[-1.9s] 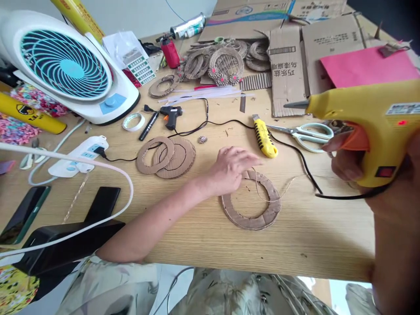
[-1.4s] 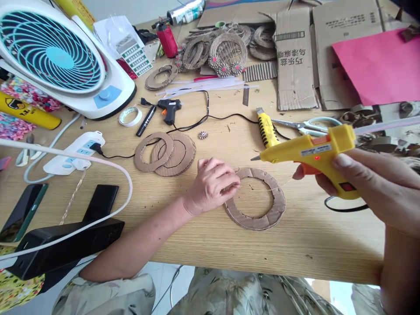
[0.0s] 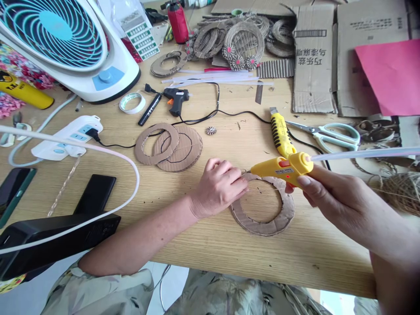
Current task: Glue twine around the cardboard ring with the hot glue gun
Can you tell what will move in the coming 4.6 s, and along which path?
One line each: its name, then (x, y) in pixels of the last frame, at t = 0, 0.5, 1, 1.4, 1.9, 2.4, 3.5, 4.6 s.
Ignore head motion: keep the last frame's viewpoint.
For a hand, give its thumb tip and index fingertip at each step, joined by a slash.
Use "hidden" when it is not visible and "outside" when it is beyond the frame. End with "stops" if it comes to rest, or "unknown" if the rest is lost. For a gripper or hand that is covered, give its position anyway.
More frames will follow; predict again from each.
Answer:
yellow hot glue gun: (285, 168) (284, 168) (285, 167) (285, 168) (287, 167) (286, 166) (288, 166) (332, 154)
jute twine strand: (272, 186) (273, 190) (272, 191) (272, 192) (271, 192) (270, 193) (271, 195) (276, 197)
left hand: (250, 189)/(241, 185) (251, 188)/(242, 184) (250, 189)/(241, 185) (251, 188)/(242, 185) (251, 188)/(242, 184) (250, 187)/(240, 184) (250, 187)/(241, 183) (251, 190)/(243, 174)
right hand: (298, 181)/(292, 189) (297, 182)/(294, 189) (297, 181)/(292, 186) (297, 181)/(292, 185) (300, 182)/(298, 189) (298, 181)/(299, 189) (301, 182)/(301, 187) (349, 164)/(324, 176)

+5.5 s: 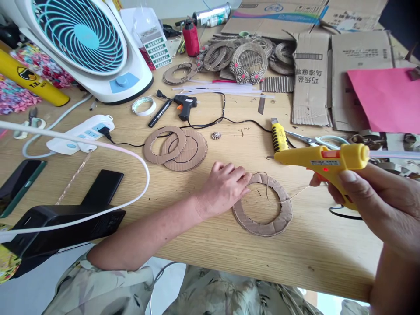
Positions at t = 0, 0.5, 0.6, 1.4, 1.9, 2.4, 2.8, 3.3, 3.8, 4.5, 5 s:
yellow hot glue gun: (326, 162) (330, 163) (330, 163) (334, 163) (333, 163) (350, 157) (360, 151) (365, 149) (350, 156) (297, 172) (295, 171)
jute twine strand: (278, 201) (279, 200) (279, 200) (281, 198) (282, 198) (283, 200) (296, 195) (301, 195) (296, 194) (277, 188) (275, 187)
left hand: (248, 189)/(249, 176) (249, 188)/(252, 175) (249, 187)/(252, 175) (245, 182)/(252, 178) (245, 182)/(253, 178) (247, 181)/(254, 175) (277, 189)/(280, 191) (278, 187)/(286, 188) (257, 197)/(249, 194) (257, 192)/(252, 185) (258, 192)/(252, 185)
right hand: (338, 172)/(318, 181) (343, 173)/(321, 180) (344, 173)/(322, 180) (347, 173)/(323, 181) (349, 174)/(324, 181) (374, 161)/(326, 174) (380, 159)/(326, 166) (386, 156)/(332, 157) (371, 162)/(331, 167) (309, 184)/(305, 194) (306, 182)/(300, 191)

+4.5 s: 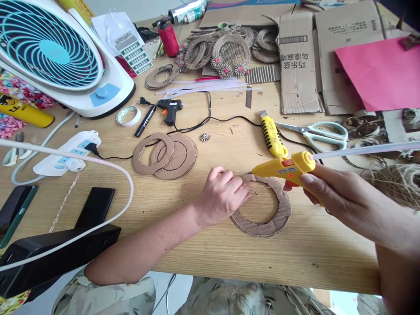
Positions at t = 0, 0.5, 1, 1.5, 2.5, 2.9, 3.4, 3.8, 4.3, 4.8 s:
yellow hot glue gun: (289, 169) (286, 168) (287, 168) (284, 169) (287, 168) (289, 168) (285, 168) (286, 168) (288, 168) (297, 163)

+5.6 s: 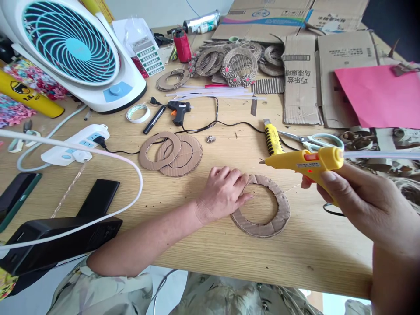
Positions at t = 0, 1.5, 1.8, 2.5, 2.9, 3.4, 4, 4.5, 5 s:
yellow hot glue gun: (310, 164) hidden hidden hidden (391, 139) (409, 129) (328, 161) (282, 173) (276, 174)
jute twine strand: (272, 195) (274, 200) (275, 199) (276, 200) (273, 193) (272, 191) (270, 192) (264, 186) (264, 187)
left hand: (256, 199)/(246, 179) (252, 196)/(253, 180) (251, 196)/(255, 181) (248, 194)/(258, 179) (240, 187)/(251, 179) (248, 171)/(257, 168) (247, 183)/(249, 183) (242, 188)/(246, 186) (242, 188)/(247, 186)

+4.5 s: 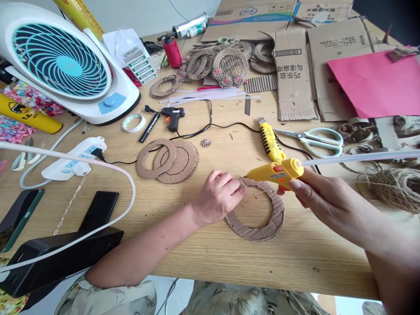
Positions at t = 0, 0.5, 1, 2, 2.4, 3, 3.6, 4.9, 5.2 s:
right hand: (290, 186)/(287, 192) (283, 189)/(284, 195) (283, 189)/(285, 196) (284, 187)/(283, 193) (285, 184)/(286, 191) stops

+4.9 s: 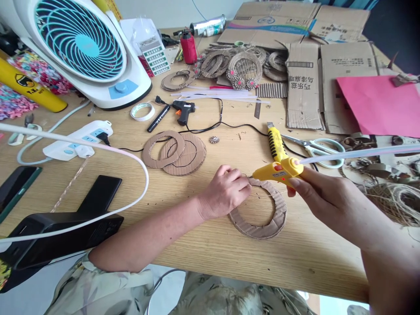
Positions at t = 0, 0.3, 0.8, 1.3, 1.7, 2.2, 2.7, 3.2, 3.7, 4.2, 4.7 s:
yellow hot glue gun: (281, 171) (281, 172) (286, 171) (302, 167) (301, 145) (292, 145) stops
jute twine strand: (266, 189) (266, 189) (266, 189) (267, 190) (265, 199) (264, 189) (254, 184) stops
left hand: (246, 187)/(246, 187) (246, 187)/(246, 188) (247, 188)/(247, 188) (247, 188)/(247, 188) (251, 192)/(246, 171) (247, 187)/(243, 182) (247, 187)/(244, 181) (247, 187)/(245, 180) (247, 187)/(247, 179) (246, 186)/(249, 178) (242, 185)/(254, 177)
right hand: (290, 183)/(294, 193) (292, 184)/(295, 193) (295, 184)/(297, 193) (314, 178)/(304, 182) (313, 144)/(306, 159) (280, 163)/(281, 155) (265, 177)/(258, 176) (266, 178)/(261, 181) stops

